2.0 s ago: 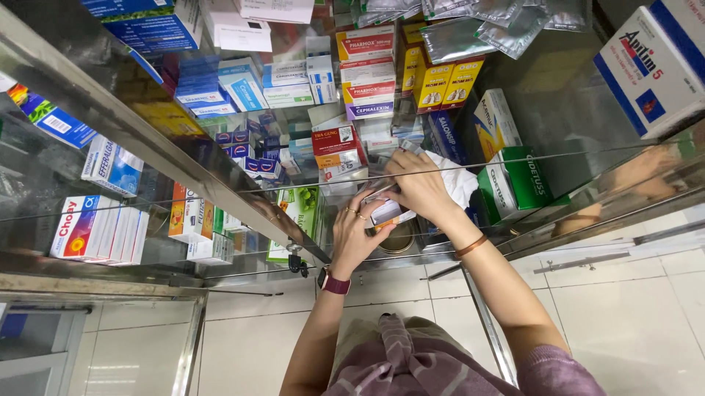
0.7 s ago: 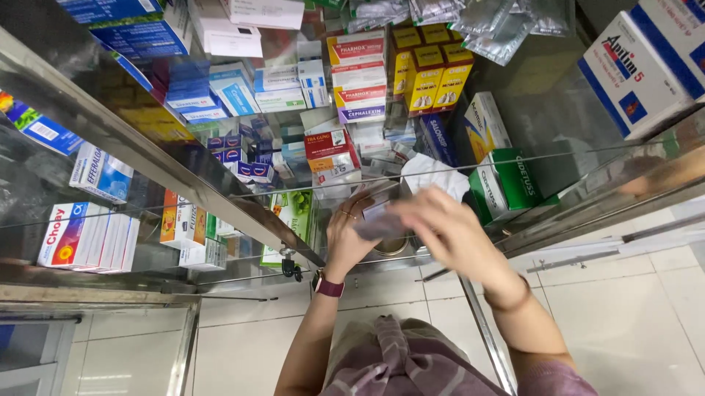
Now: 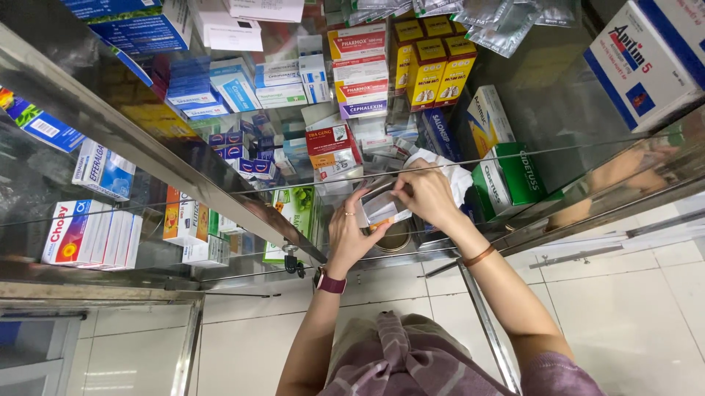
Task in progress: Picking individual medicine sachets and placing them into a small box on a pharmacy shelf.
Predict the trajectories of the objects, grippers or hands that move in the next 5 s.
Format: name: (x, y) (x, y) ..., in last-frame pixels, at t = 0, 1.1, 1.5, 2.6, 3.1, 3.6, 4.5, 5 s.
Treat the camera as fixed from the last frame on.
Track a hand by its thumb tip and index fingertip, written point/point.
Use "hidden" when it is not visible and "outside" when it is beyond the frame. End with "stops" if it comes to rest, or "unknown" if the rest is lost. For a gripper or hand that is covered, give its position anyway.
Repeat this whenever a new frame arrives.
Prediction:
silver foil sachet: hidden hidden hidden (401, 55) (415, 287) (377, 195) (377, 205) hidden
left hand: (389, 223)/(362, 190) (386, 222)/(371, 200) (387, 221)/(371, 200) (386, 222)/(369, 201) (385, 225)/(370, 200) (386, 223)/(367, 196) (387, 223)/(361, 194) (383, 226)/(368, 204)
right hand: (396, 193)/(401, 189) (395, 21)/outside unknown

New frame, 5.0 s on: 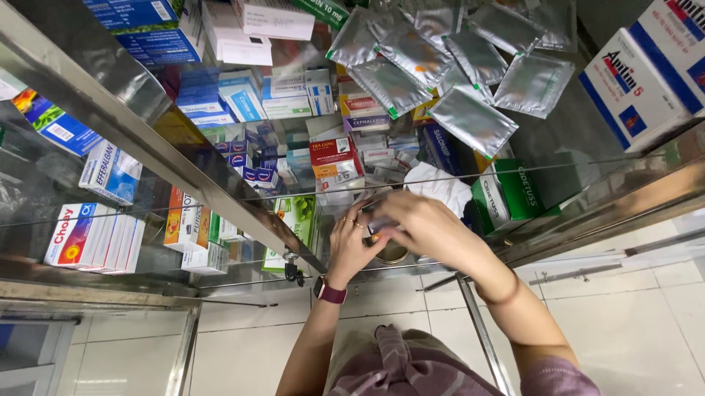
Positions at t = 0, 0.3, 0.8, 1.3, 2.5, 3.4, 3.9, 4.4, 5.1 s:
silver foil sachet: (473, 121) (461, 114) (397, 212) (380, 212) hidden hidden hidden hidden hidden
silver foil sachet: hidden hidden hidden hidden (452, 136) (383, 210) hidden hidden hidden
silver foil sachet: (416, 55) (416, 55) (416, 55) (416, 55) (416, 55) (416, 55) (416, 55) (417, 47) (415, 21)
silver foil sachet: (533, 84) (533, 84) (533, 84) (533, 84) (533, 84) (533, 84) (533, 84) (533, 84) (563, 84)
left hand: (389, 235)/(374, 213) (388, 234)/(374, 217) (390, 232)/(372, 211) (392, 234)/(367, 209) (388, 232)/(373, 219) (392, 232)/(365, 201) (391, 233)/(380, 216) stops
right hand: (386, 234)/(384, 215) (434, 173)/(468, 128) (404, 213)/(400, 189) (392, 215)/(387, 208) (439, 117)/(436, 104) (400, 212)/(392, 202) (390, 226)/(387, 207) (420, 62)/(435, 32) (445, 20)/(458, 10)

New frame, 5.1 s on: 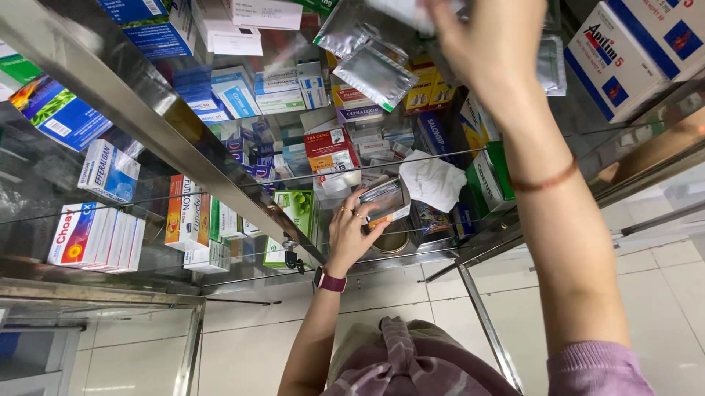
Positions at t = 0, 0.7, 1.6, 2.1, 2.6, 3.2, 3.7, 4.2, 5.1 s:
silver foil sachet: (405, 11) (379, 197) hidden hidden hidden hidden hidden hidden hidden
silver foil sachet: (374, 76) (374, 76) (374, 76) (383, 207) (377, 202) hidden hidden hidden hidden
silver foil sachet: hidden hidden hidden (374, 66) (374, 66) (374, 66) (365, 126) hidden hidden
silver foil sachet: (550, 66) (536, 70) stops
left hand: (384, 223)/(374, 207) (386, 223)/(357, 193) (385, 225)/(364, 197) stops
right hand: (435, 9)/outside (395, 195)/(394, 192) (381, 218)/(398, 175) (399, 215)/(401, 196) (392, 203)/(386, 198) (375, 192)/(378, 158) (372, 133)/(362, 92) (396, 176)/(388, 164) (378, 230)/(374, 214)

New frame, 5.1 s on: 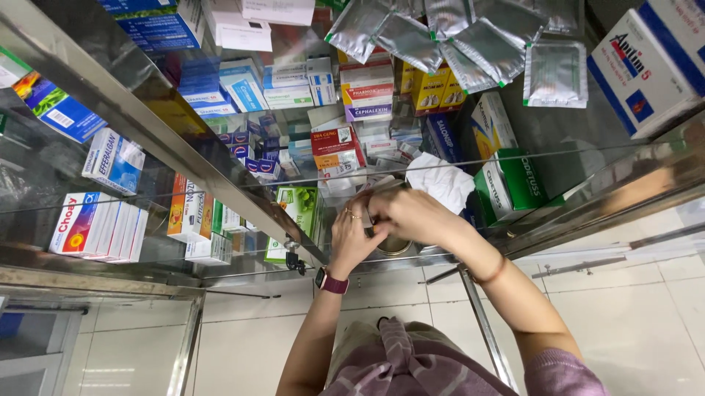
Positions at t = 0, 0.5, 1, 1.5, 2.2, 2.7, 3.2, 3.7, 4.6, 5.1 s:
small open white and orange box: (380, 207) (390, 204) (390, 209) (385, 205) (372, 195) stops
green and white Bao Thanh box: (293, 221) (293, 221) (293, 221) (293, 221) (293, 221) (293, 221) (291, 222) (296, 234) stops
silver foil sachet: (467, 68) (453, 72) (393, 204) (386, 199) hidden hidden hidden hidden hidden hidden
silver foil sachet: (489, 51) (488, 57) (485, 68) (485, 68) (485, 68) (485, 68) hidden hidden hidden hidden
left hand: (391, 226)/(368, 195) (390, 223)/(369, 198) (392, 223)/(370, 196) (391, 223)/(369, 196) (393, 248)/(370, 222) (302, 250)/(281, 235) (306, 255)/(274, 230) (271, 240)/(265, 239) (266, 245)/(258, 230) (266, 247)/(258, 234)
right hand: (383, 230)/(379, 214) (431, 169)/(454, 92) (417, 203)/(411, 184) (400, 210)/(400, 208) (410, 308)/(392, 284) (327, 321)/(321, 314) (305, 290)/(299, 264) (304, 270)/(305, 260) (306, 241)/(318, 216) (301, 235)/(311, 223)

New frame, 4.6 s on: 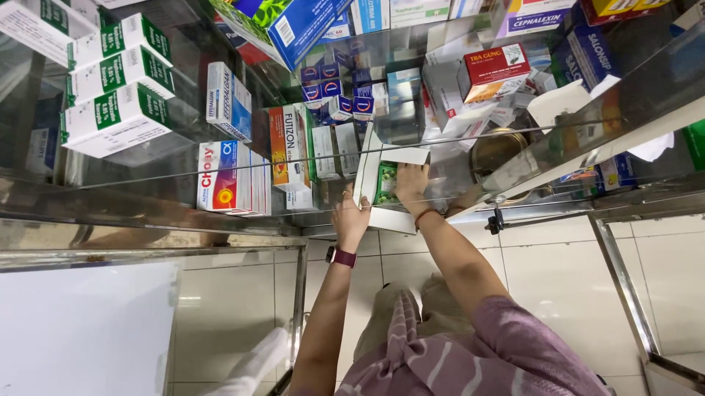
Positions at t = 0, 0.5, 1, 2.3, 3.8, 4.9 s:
green and white Bao Thanh box: (394, 187) (396, 190) (382, 185) (406, 185) (395, 179) (414, 168)
bunch of green sachets: (389, 183) (397, 179) (411, 171) (255, 383) hidden hidden
left hand: (363, 198)/(353, 181) (367, 199)/(361, 185) (390, 203)/(382, 193) (415, 227)/(384, 202) (422, 217)/(397, 188) (485, 264)/(485, 252)
right hand: (392, 196)/(405, 168) (399, 188)/(410, 175) (411, 172)/(419, 169) (381, 274)/(373, 265) (414, 163)/(420, 152) (670, 133)/(694, 107)

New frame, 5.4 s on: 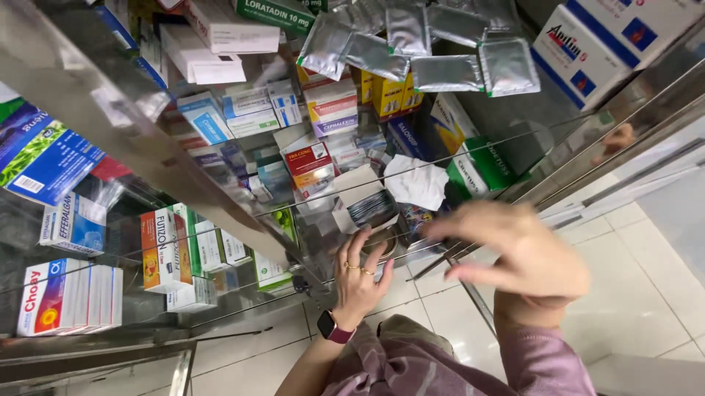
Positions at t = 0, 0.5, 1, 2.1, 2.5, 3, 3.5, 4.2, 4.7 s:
small open white and orange box: (367, 204) (367, 204) (377, 217) (381, 209) (382, 211) (384, 212) (384, 212) (383, 213) (380, 203)
silver foil sachet: (447, 74) (451, 138) (373, 210) hidden hidden hidden hidden hidden hidden
left hand: (390, 259)/(382, 242) (388, 241)/(347, 216) (381, 233)/(356, 209) (381, 233)/(361, 206) (382, 234)/(361, 207) (383, 234)/(364, 208) (379, 234)/(364, 207) (380, 234)/(361, 203) (370, 231)/(337, 200)
right hand: (446, 274)/(428, 227) (458, 173)/(463, 128) (389, 206)/(384, 197) (397, 232)/(389, 220) (390, 229)/(386, 208) (391, 233)/(390, 224) (381, 232)/(383, 199) (385, 232)/(385, 210) (396, 213)/(418, 172)

